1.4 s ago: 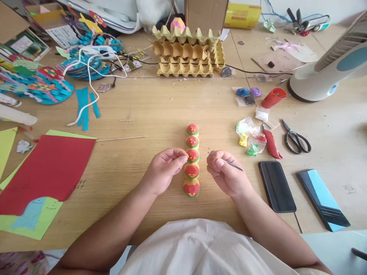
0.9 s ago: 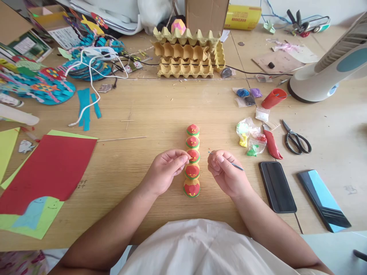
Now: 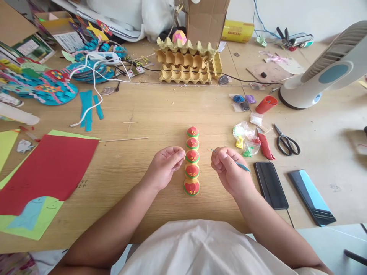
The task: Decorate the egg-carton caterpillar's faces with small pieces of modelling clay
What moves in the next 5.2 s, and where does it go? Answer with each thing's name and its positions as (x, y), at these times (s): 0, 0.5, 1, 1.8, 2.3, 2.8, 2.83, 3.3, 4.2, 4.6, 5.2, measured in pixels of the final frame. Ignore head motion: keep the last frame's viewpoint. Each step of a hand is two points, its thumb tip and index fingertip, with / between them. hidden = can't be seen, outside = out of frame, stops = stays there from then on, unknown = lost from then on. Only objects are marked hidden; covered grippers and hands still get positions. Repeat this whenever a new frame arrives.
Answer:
blue-handled clay sculpting tool: (235, 162) (218, 150) (214, 149) (207, 153) (206, 152) (207, 149) (207, 149) (208, 149) (216, 144) (213, 139) (211, 141)
left hand: (186, 152)/(183, 159) (185, 148)/(182, 151) (183, 146)/(183, 151) (186, 148)/(187, 150) (191, 150)/(192, 153) stops
right hand: (218, 151)/(220, 164) (204, 142)/(203, 150) (201, 142)/(203, 151) (194, 147)/(197, 150) (193, 145)/(196, 149) (193, 146)/(198, 149) (193, 146)/(198, 149) (196, 147)/(197, 147) (205, 141)/(207, 139) (202, 139)/(205, 142) (199, 140)/(203, 144)

